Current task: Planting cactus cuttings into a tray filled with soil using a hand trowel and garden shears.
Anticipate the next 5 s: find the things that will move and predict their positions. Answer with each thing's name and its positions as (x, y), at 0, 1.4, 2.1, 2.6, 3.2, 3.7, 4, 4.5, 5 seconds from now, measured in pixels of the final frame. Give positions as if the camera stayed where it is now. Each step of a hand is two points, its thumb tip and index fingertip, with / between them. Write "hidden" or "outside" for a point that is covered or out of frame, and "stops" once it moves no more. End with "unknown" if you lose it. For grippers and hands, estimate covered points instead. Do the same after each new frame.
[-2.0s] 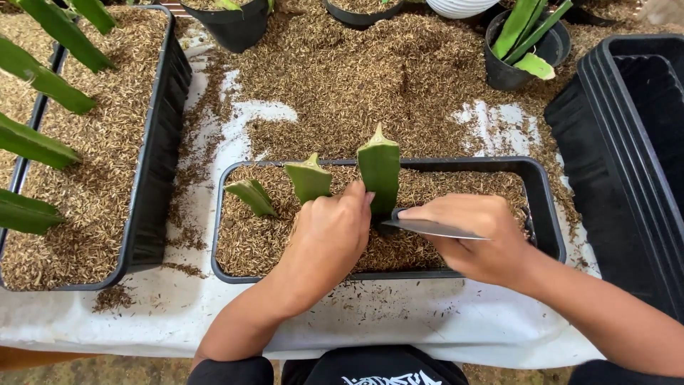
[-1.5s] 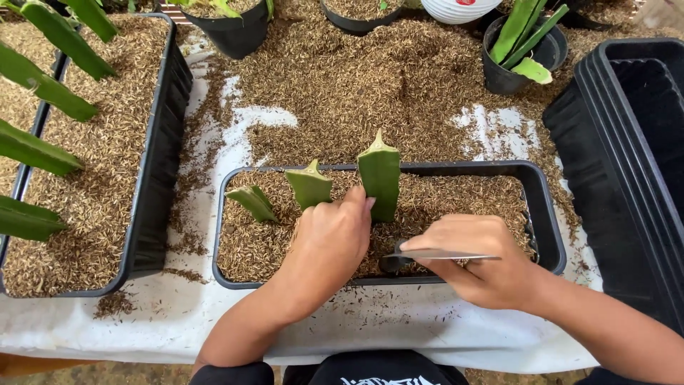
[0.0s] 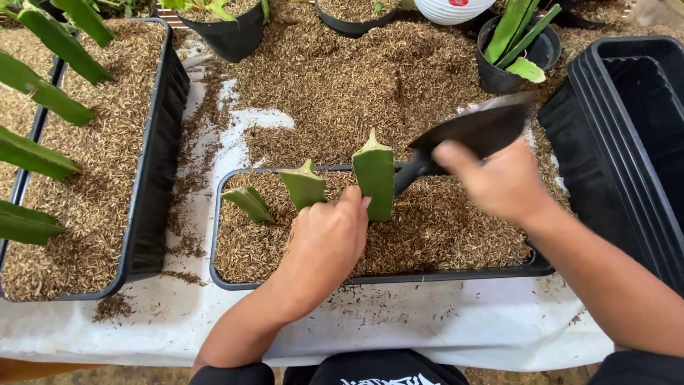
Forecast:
black hand trowel: (457, 137) (444, 135) (440, 156) (447, 160) (474, 113) (464, 125) (491, 126) (477, 233) (427, 270)
left hand: (364, 202)/(356, 212) (362, 203)/(353, 213) (362, 204)/(352, 213) (361, 204)/(351, 212) (362, 204)/(351, 212) (361, 204)/(352, 210) (362, 205)/(353, 210) (343, 227)/(356, 182) (340, 225)/(357, 182)
right hand: (443, 143)/(442, 143) (458, 142)/(453, 136) (471, 169)/(459, 160) (477, 172)/(475, 152) (488, 127)/(489, 121) (478, 140)/(475, 128) (518, 151)/(512, 137) (514, 248)/(498, 236) (462, 267)/(457, 269)

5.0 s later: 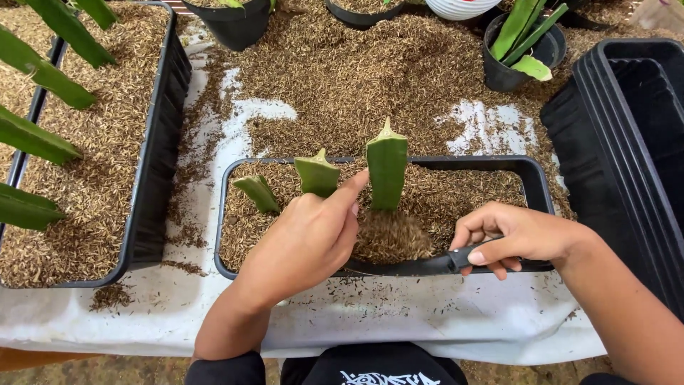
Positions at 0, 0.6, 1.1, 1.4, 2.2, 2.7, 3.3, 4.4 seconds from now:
black hand trowel: (433, 263) (486, 242) (523, 197) (457, 215) (452, 216) (460, 217) (553, 107) (453, 115)
left hand: (352, 215)/(369, 172) (349, 214)/(368, 169) (349, 213)/(368, 172) (348, 215)/(368, 175) (349, 214)/(369, 176) (348, 216)/(370, 177) (258, 286)/(300, 250) (273, 135)/(292, 128)
right hand: (468, 260)/(462, 263) (521, 253)/(497, 244) (503, 212)/(492, 191) (425, 222)/(411, 202) (428, 226)/(409, 213) (424, 224)/(406, 208) (549, 119)/(543, 103) (467, 127)/(463, 115)

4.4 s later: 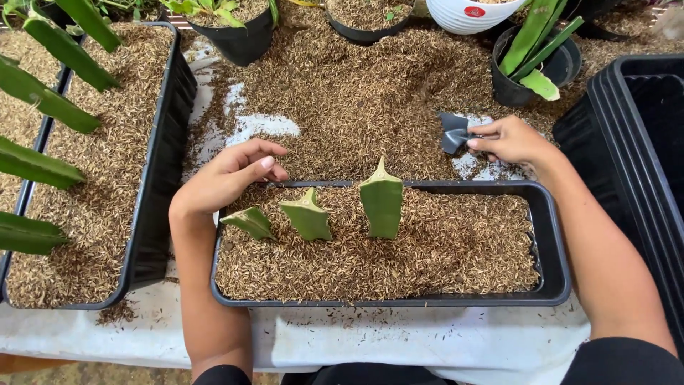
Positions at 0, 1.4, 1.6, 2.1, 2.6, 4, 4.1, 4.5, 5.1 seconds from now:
black hand trowel: (457, 134) (423, 201) (424, 203) (424, 198) (362, 197) (458, 129) (464, 128) (512, 147) (463, 286)
right hand: (472, 147)/(469, 134) (461, 209)/(428, 198) (463, 206)/(430, 198) (464, 207)/(427, 198) (430, 200)/(397, 200) (463, 140)/(461, 123) (472, 140)/(471, 122) (530, 166)/(519, 145) (487, 292)/(462, 274)

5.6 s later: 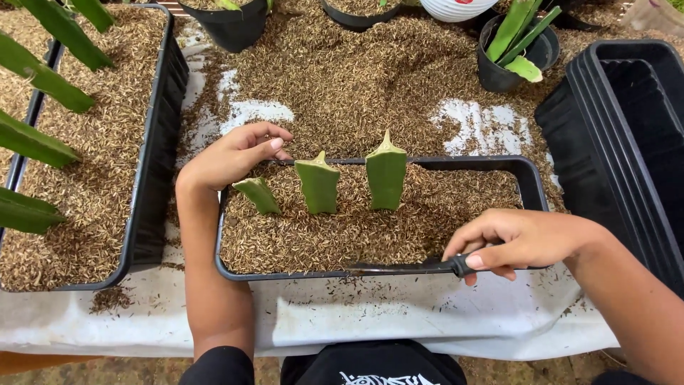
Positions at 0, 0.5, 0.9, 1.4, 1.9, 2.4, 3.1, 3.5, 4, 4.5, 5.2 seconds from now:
black hand trowel: (433, 266) (401, 244) (400, 244) (386, 246) (387, 243) (398, 238) (512, 145) (484, 101) (453, 102) (410, 136) (361, 161)
right hand: (467, 264)/(444, 266) (456, 261)/(423, 245) (457, 257)/(421, 243) (441, 253)/(408, 243) (438, 252)/(403, 237) (452, 251)/(417, 236) (542, 183)/(546, 146) (513, 111)/(519, 118) (478, 114)/(477, 107) (446, 135)/(432, 119) (379, 122)/(389, 125)

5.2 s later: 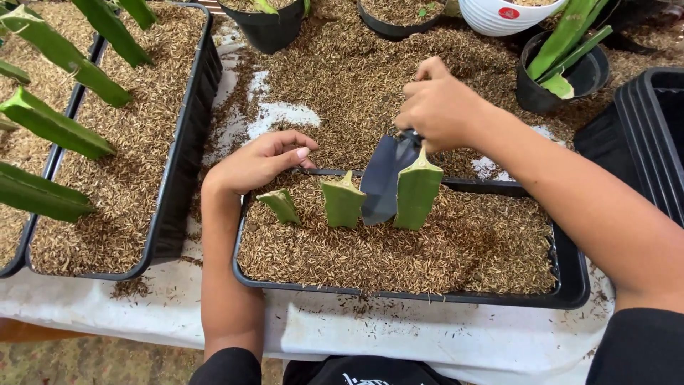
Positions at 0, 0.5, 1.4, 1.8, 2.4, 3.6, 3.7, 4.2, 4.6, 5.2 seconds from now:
black hand trowel: (387, 173) (384, 181) (448, 192) (506, 170) (411, 283) (598, 163) (571, 171) (538, 198) stops
black planter tray with three cactus cuttings: (408, 237) (408, 237) (408, 237) (408, 237) (408, 237) (408, 237) (408, 237) (413, 237) (393, 235) (355, 229)
left hand: (307, 153)/(320, 151) (307, 153)/(319, 150) (309, 152)/(321, 150) (308, 152)/(321, 149) (308, 152)/(320, 149) (296, 147)/(310, 139) (284, 140)/(296, 132) (211, 143)/(223, 135) (238, 260)/(249, 239) (306, 237)/(315, 203)
right hand: (410, 136)/(420, 140) (394, 137)/(408, 141) (486, 213)/(451, 193) (541, 201)/(517, 173) (466, 297)/(441, 286) (596, 209)/(604, 181) (581, 215)/(582, 191) (607, 199)/(563, 185) (559, 197)/(539, 175) (445, 234)/(419, 232)

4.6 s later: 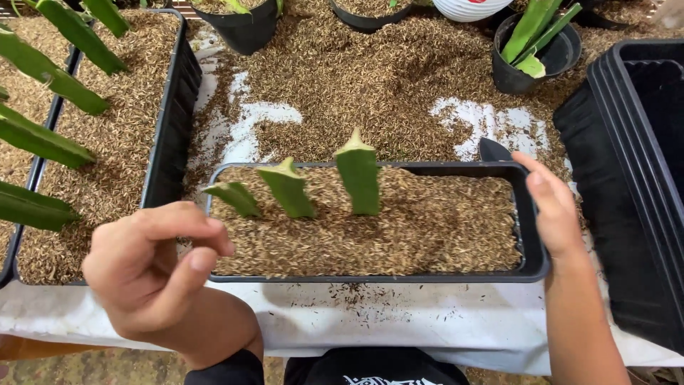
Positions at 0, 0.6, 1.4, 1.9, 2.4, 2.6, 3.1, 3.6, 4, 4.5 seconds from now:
black planter tray with three cactus cuttings: (374, 222) (334, 219) stops
left hand: (205, 248)/(216, 229) (284, 229)/(292, 195) (293, 225)/(296, 192) (293, 226)/(296, 192) (292, 227)/(295, 193) (291, 228)/(294, 193) stops
right hand: (532, 173)/(515, 154) (423, 217)/(398, 217) (404, 221)/(392, 222) (400, 222)/(384, 223) (399, 220)/(394, 223) (399, 220)/(402, 222) (395, 231)/(386, 224) (397, 225)/(385, 220) (395, 231)/(390, 225) (405, 226)/(417, 227)

